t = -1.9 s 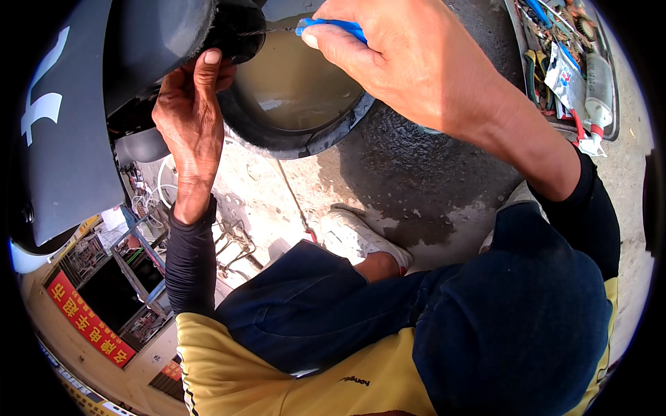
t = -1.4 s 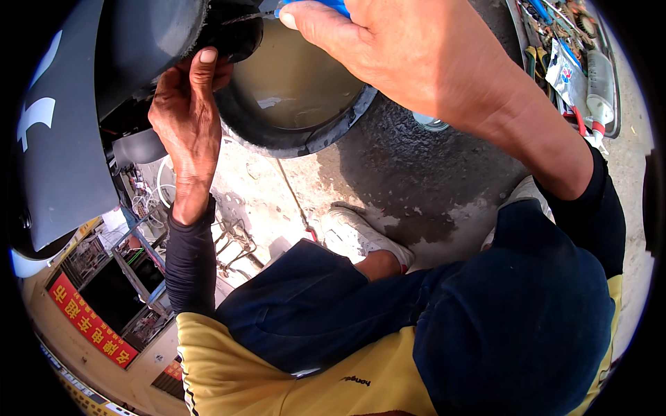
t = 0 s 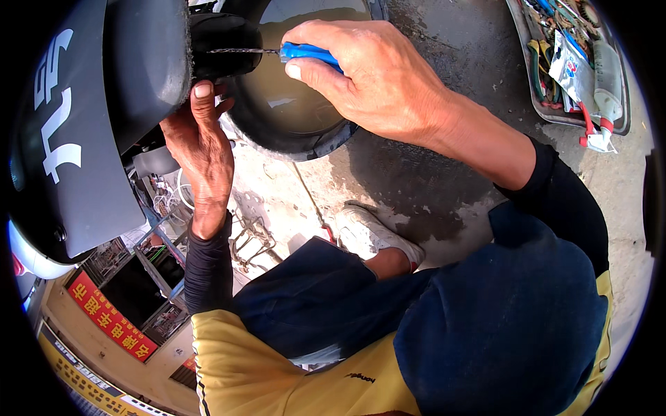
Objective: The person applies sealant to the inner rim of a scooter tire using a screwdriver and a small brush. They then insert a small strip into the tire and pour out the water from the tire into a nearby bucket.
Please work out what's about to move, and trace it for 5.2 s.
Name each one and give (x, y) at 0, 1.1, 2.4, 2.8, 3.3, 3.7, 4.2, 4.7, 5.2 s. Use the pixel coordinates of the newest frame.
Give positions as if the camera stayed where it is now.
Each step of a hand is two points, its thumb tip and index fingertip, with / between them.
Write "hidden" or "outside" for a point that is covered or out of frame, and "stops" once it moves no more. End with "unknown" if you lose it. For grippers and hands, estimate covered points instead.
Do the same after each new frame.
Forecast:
blue-handled tire reamer: (293, 52) (235, 60) (230, 55) (225, 53) (232, 64) (305, 54) (289, 53) (287, 48) (298, 63)
left hand: (200, 79)/(201, 78) (185, 82)/(172, 77) (200, 77)/(182, 73) (201, 73)/(185, 70) (202, 71)/(187, 68) (195, 74)/(183, 67) (196, 73)/(185, 66) (194, 72)/(193, 68) (194, 71)/(195, 67)
right hand: (297, 62)/(305, 51) (282, 92)/(290, 70) (266, 75)/(265, 75) (239, 66)/(265, 84) (246, 60)/(264, 84) (300, 69)/(332, 91) (290, 60)/(320, 63) (287, 59)/(316, 65) (295, 76)/(304, 71)

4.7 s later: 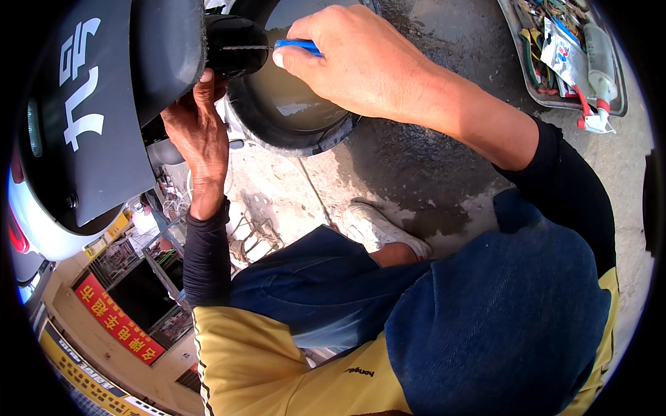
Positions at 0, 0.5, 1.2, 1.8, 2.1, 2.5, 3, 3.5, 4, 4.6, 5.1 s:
blue-handled tire reamer: (287, 46) (299, 61) (342, 54) (388, 51) (483, 84) (499, 117) (477, 124) (469, 122) (501, 121) (307, 59) (291, 56)
white glue-can cap with brush: (422, 106) (422, 106) (422, 106) (422, 106) (422, 106) (420, 105) (394, 123) (408, 136) (411, 114) hidden hidden
left hand: (205, 70)/(203, 69) (204, 69)/(205, 68) (212, 68)/(201, 66) (209, 74)/(193, 74) (368, 131)/(344, 97) (418, 127)/(420, 94) (397, 140)/(388, 110) (410, 154)/(402, 123) (411, 135)/(403, 102) (269, 95)/(264, 94) (229, 87)/(218, 84)
right hand: (287, 54)/(314, 60) (296, 71)/(305, 69) (261, 66)/(271, 72) (381, 59)/(401, 66) (489, 94)/(489, 81) (498, 123)/(503, 108) (474, 132)/(480, 117) (464, 128)/(471, 112) (501, 128)/(499, 110) (311, 67)/(315, 57) (294, 72)/(304, 65)

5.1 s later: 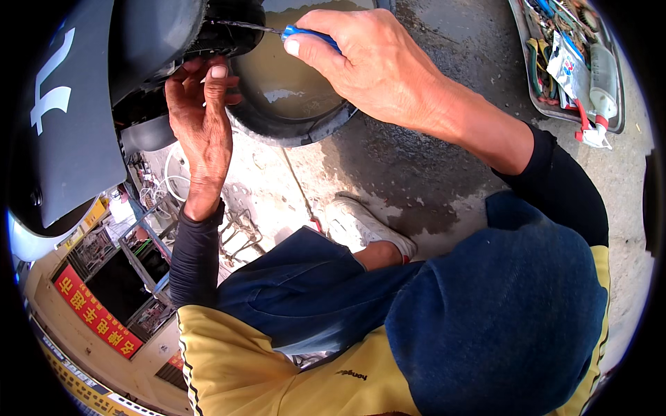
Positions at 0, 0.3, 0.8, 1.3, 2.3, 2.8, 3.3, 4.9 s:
blue-handled tire reamer: (295, 33) (223, 21) (272, 7) outside (270, 3) (239, 9) (283, 8) (231, 89)
left hand: (219, 64)/(206, 61) (210, 46)/(203, 47) (211, 49)/(202, 52) (211, 44)/(204, 51) (209, 47)/(202, 53) (207, 47)/(203, 52) (207, 46)/(203, 51) (185, 54)/(202, 47)
right hand: (297, 51)/(307, 45) (255, 44)/(275, 35) (277, 39)/(292, 36) outside outside outside (311, 13)/(333, 5) (224, 79)/(230, 86)

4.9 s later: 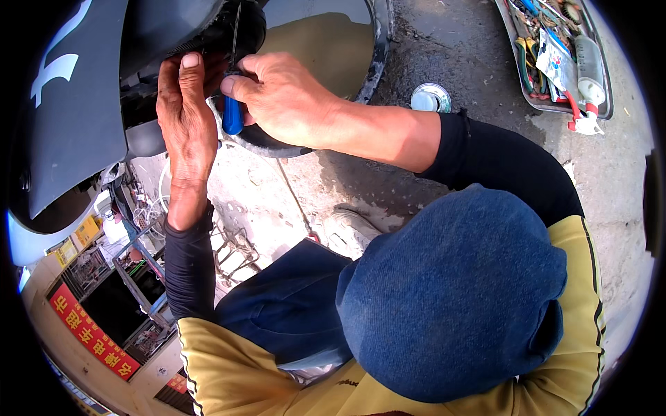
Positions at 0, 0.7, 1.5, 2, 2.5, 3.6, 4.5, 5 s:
blue-handled tire reamer: (232, 94) (274, 102) (307, 51) (307, 53) (303, 52) (262, 19) (271, 15) (271, 15)
left hand: (189, 53)/(205, 50) (189, 52)/(206, 47) (194, 49)/(208, 49) (195, 48)/(208, 50) (195, 48)/(208, 51) (202, 88)/(210, 92) (491, 35)/(505, 16) (538, 83)/(534, 64)
right hand: (226, 82)/(231, 91) (259, 88)/(274, 109) (294, 31)/(324, 69) (292, 32)/(323, 71) (288, 29)/(318, 69) (298, 20)/(334, 24) (589, 97)/(582, 64) (557, 93)/(547, 36)

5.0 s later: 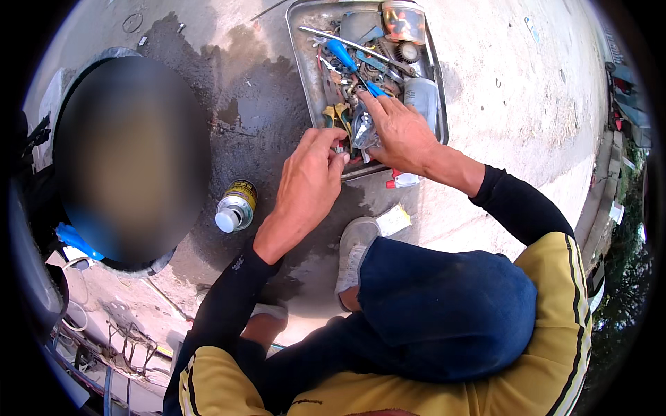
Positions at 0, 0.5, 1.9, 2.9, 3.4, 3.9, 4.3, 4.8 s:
silver foil pouch: (363, 129) (368, 153) (347, 187) (361, 190) (361, 190) (361, 190) (354, 146) (364, 139)
repair strips on white printed backing: hidden hidden (323, 151) (336, 160) (367, 98) (320, 185) (299, 153) (313, 148)
single small tire plug strip: hidden hidden hidden hidden (309, 167) (303, 159) (265, 142) (265, 144)
left hand: (342, 157)/(340, 137) (357, 169)/(337, 132) (314, 141)/(312, 130) (325, 176)/(320, 164) (311, 173)/(307, 151) (314, 155)/(314, 134) (276, 145)/(265, 135) (285, 142)/(272, 140)
right hand: (373, 148)/(364, 92) (360, 168)/(373, 101) (334, 141)/(336, 129) (339, 124)/(338, 125) (377, 79)/(372, 78) (326, 148)/(322, 136) (332, 179)/(344, 144) (357, 157)/(362, 158)

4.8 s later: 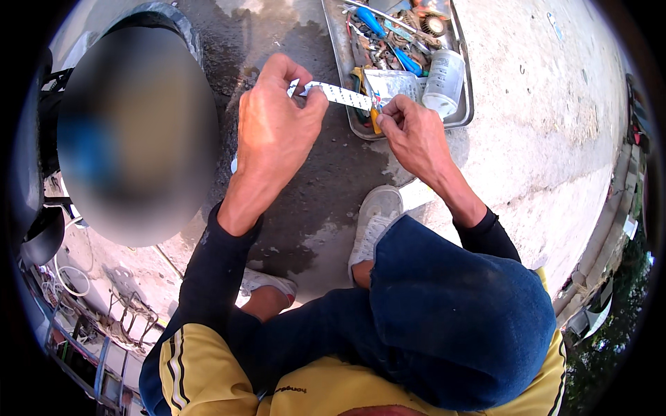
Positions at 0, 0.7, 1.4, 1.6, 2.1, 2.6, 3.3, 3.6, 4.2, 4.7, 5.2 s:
silver foil pouch: (393, 89) (392, 89) (397, 81) (406, 78) (398, 78) (387, 79) (380, 97) stops
repair strips on white printed backing: (341, 96) (352, 97) (369, 106) (370, 99) (361, 97) (380, 104) hidden hidden (284, 131) (290, 137) (299, 145)
single small tire plug strip: (293, 87) (319, 96) (344, 105) (326, 105) (319, 94) (356, 98) hidden hidden (265, 64) (283, 70) (311, 59)
blue-handled plug insertion needle: (370, 23) (370, 23) (370, 23) (370, 23) (370, 23) (370, 23) (376, 21) (461, 17) (411, 62) (367, 91) (353, 99)
left hand: (314, 87)/(300, 85) (332, 99)/(321, 89) (356, 107)/(346, 109) (353, 103)/(344, 107) (344, 100)/(333, 104) (364, 104)/(355, 103) (344, 112)/(338, 104) (339, 88)/(329, 73) (306, 44)/(304, 52) (312, 63)/(308, 69) (306, 65)/(303, 69)
right hand: (384, 116)/(389, 119) (376, 114)/(383, 122) (378, 117)/(393, 115) (383, 115)/(398, 113) (378, 117)/(392, 117) (387, 120)/(401, 113) (384, 28)/(391, 20) (455, 18)/(478, 5) (412, 74)/(428, 66) (365, 101)/(368, 106) (363, 110)/(357, 132)

